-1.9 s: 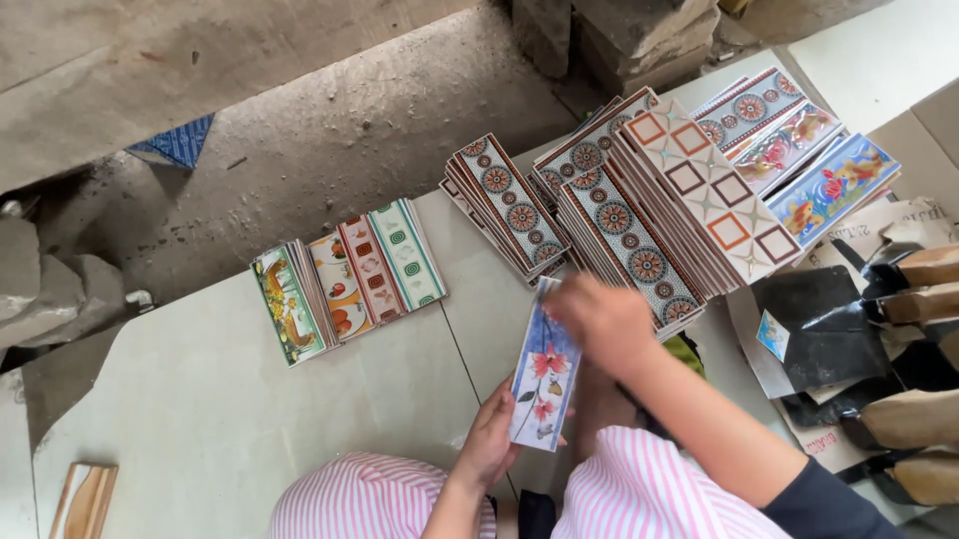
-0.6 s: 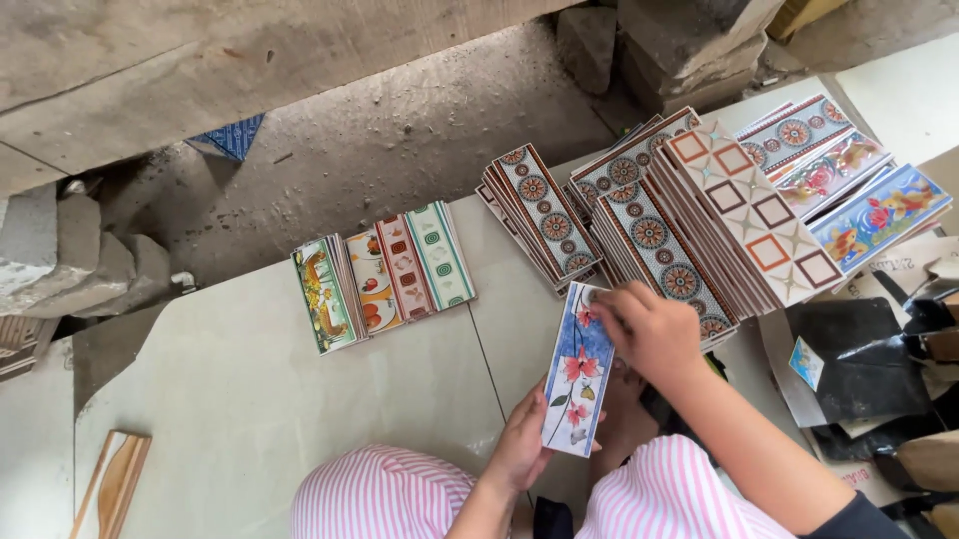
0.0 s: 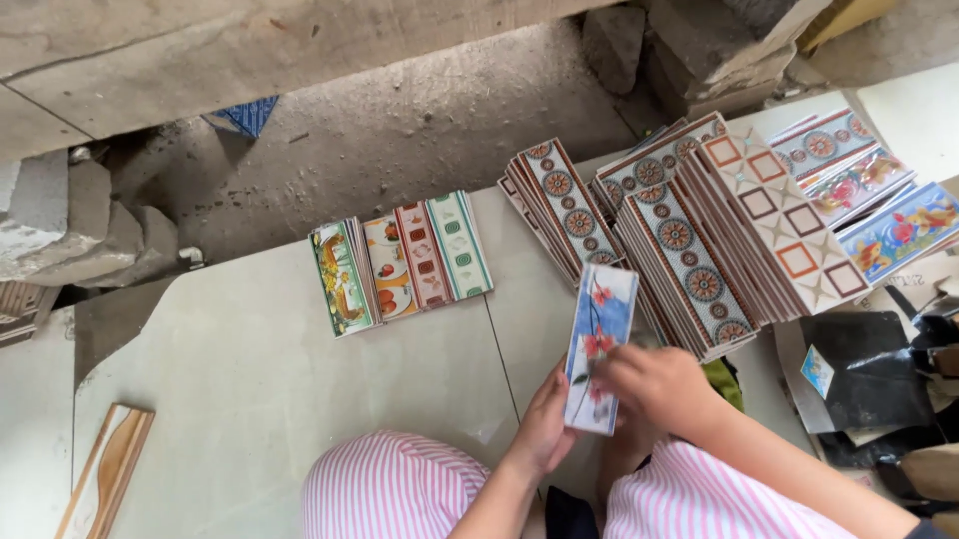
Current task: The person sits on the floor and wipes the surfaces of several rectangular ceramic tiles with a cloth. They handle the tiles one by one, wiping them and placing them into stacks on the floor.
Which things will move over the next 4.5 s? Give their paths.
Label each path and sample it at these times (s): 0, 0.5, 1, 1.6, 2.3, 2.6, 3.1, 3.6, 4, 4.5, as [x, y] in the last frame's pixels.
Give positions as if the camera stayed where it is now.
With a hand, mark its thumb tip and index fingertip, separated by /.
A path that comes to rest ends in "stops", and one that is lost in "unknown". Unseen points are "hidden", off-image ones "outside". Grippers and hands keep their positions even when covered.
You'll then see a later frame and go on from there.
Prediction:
blue and white tile with pink flowers: [601, 349] [595, 329] [589, 335] [582, 331] [593, 355] [569, 341] [469, 309] [334, 284] [340, 278] [339, 277]
grey-brown wiping cloth: [599, 367] [588, 365] [644, 357] [631, 347] [629, 355] [625, 370] [595, 376] [594, 402] stops
left hand: [562, 372]/[588, 347] [562, 358]/[585, 331] [567, 367]/[607, 350] [561, 365]/[613, 354] [574, 386]/[611, 364] [553, 373]/[591, 347] [476, 345]/[466, 312] [336, 309]/[330, 288] [349, 302]/[322, 297] [381, 307]/[321, 289]
right hand: [597, 387]/[597, 373] [597, 378]/[589, 373] [598, 412]/[583, 399] [582, 398]/[581, 395] [613, 348]/[620, 343] [605, 404]/[598, 399] [580, 377]/[581, 371] [581, 400]/[582, 400] [584, 403]/[580, 403] [589, 397]/[588, 397]

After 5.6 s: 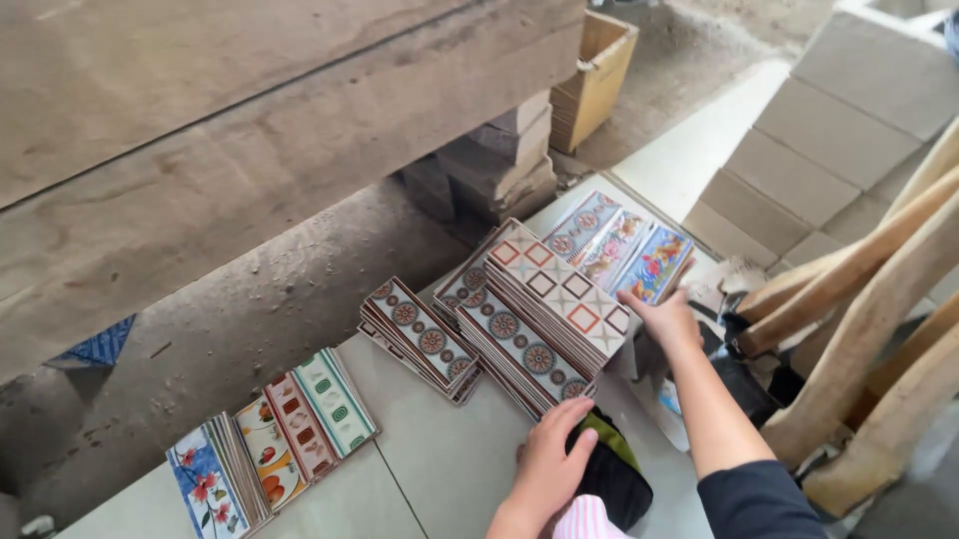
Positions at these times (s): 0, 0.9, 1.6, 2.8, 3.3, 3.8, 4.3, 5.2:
grey-brown wiping cloth: [653, 352] [677, 387] [631, 472] [518, 534] [510, 535] [498, 530] [469, 411] [438, 398]
blue goldfish tile: [655, 266] [680, 300] [550, 388] [445, 463] [434, 461] [426, 472] [424, 461] [378, 500]
small tile stack with yellow floral tile: [650, 274] [673, 304] [549, 381] [455, 457] [446, 457] [439, 464] [377, 451] [377, 451]
left hand: [589, 433]/[593, 404] [598, 434]/[604, 417] [550, 406]/[530, 388] [472, 483]/[445, 473] [456, 479]/[430, 473] [451, 494]/[418, 479] [410, 491]/[427, 455] [364, 520]/[417, 456]
right hand: [619, 292]/[677, 294] [680, 339]/[669, 330] [589, 446]/[559, 410] [486, 516]/[488, 475] [468, 512]/[483, 479] [457, 514]/[465, 490] [445, 397]/[440, 366] [421, 486]/[433, 469]

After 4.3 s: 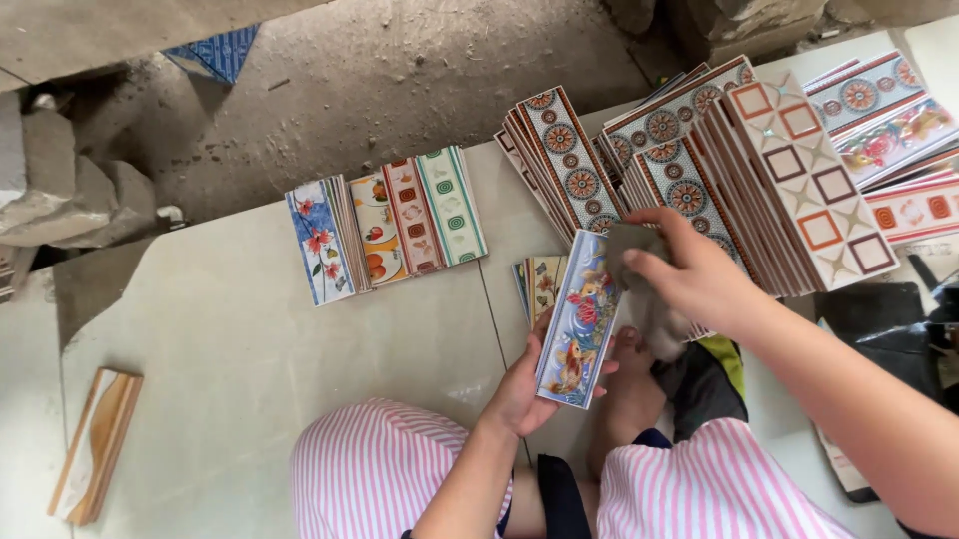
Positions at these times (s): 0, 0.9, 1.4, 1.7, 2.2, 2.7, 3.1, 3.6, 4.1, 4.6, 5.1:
grey-brown wiping cloth: [647, 284] [625, 257] [638, 267] [646, 273] [606, 304] [594, 304] [611, 302] [592, 311] [592, 312] [618, 296] [634, 262]
blue goldfish tile: [580, 317] [563, 341] [587, 320] [569, 291] [564, 317] [560, 312] [561, 319] [562, 312] [559, 306] [568, 311] [566, 312]
left hand: [533, 332]/[556, 304] [505, 350]/[563, 305] [544, 348]/[569, 315] [531, 315]/[563, 325] [503, 331]/[540, 295] [500, 332]/[536, 292] [504, 330]/[537, 300] [504, 328]/[544, 292] [500, 329]/[538, 289] [513, 331]/[549, 294] [514, 334]/[554, 301]
right hand: [628, 258]/[627, 219] [565, 340]/[583, 328] [587, 369]/[589, 365] [571, 342]/[571, 340] [542, 375]/[549, 373] [539, 374]/[543, 372] [548, 362]/[543, 357] [542, 376]/[550, 376] [547, 372]/[552, 379] [559, 348]/[569, 333] [568, 315]/[558, 297]

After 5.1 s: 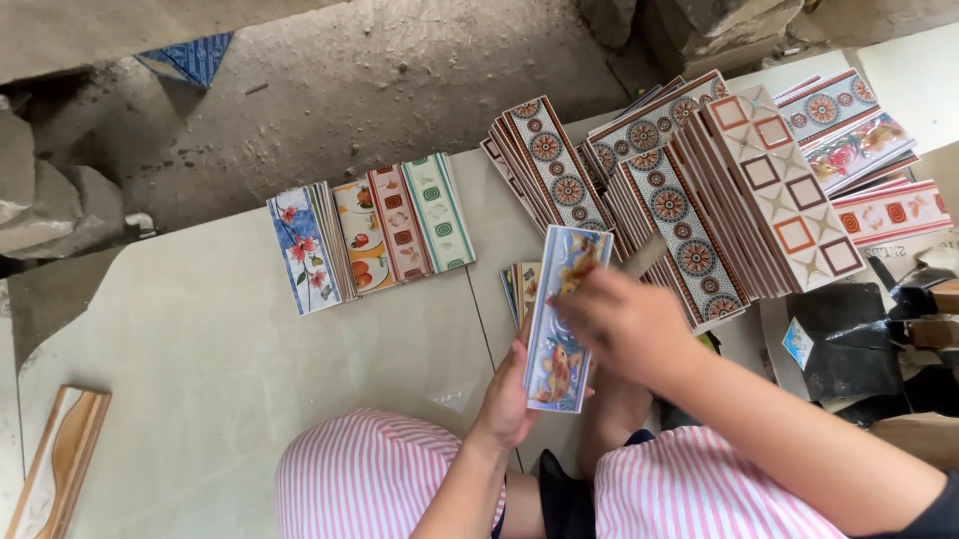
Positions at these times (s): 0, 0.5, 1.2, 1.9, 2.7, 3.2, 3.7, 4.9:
grey-brown wiping cloth: [632, 269] [619, 320] [548, 296] [606, 312] [603, 316] [607, 298] [583, 346] [583, 286]
blue goldfish tile: [566, 319] [572, 318] [526, 295] [606, 372] [559, 307] [579, 318] [591, 375] [537, 304]
left hand: [517, 342]/[552, 308] [522, 346]/[557, 309] [504, 336]/[544, 316] [568, 379]/[600, 338] [531, 353]/[532, 307] [520, 339]/[542, 318] [509, 334]/[560, 310] [443, 356]/[484, 328]
right hand: [569, 322]/[559, 304] [575, 292]/[576, 266] [527, 409]/[512, 329] [581, 252]/[611, 284] [616, 266]/[605, 314] [593, 296]/[591, 288] [574, 351]/[585, 331] [558, 343]/[550, 330]

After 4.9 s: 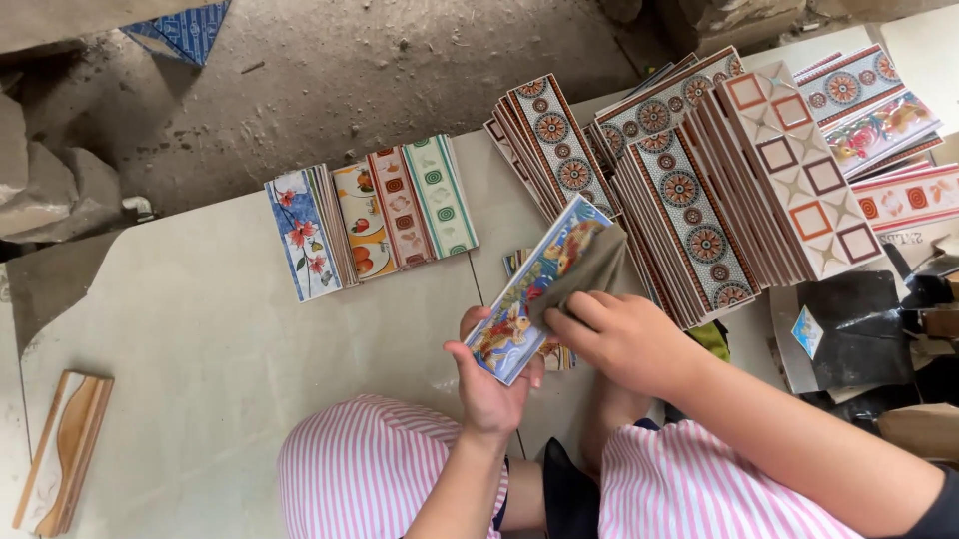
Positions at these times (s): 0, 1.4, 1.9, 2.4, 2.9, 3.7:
grey-brown wiping cloth: [587, 273] [553, 356] [544, 369] [371, 318] [363, 326] [358, 333]
blue goldfish tile: [539, 290] [383, 270] [307, 269] [275, 250] [297, 235] [293, 235]
left hand: [442, 345]/[484, 316] [331, 333]/[345, 294] [272, 325]/[273, 290] [250, 309]/[247, 277] [288, 282]/[290, 271] [287, 290]/[289, 280]
right hand: [560, 331]/[552, 318] [541, 313]/[533, 316] [530, 333]/[521, 331] [318, 267]/[327, 270] [340, 292]/[341, 263] [344, 298]/[334, 266]

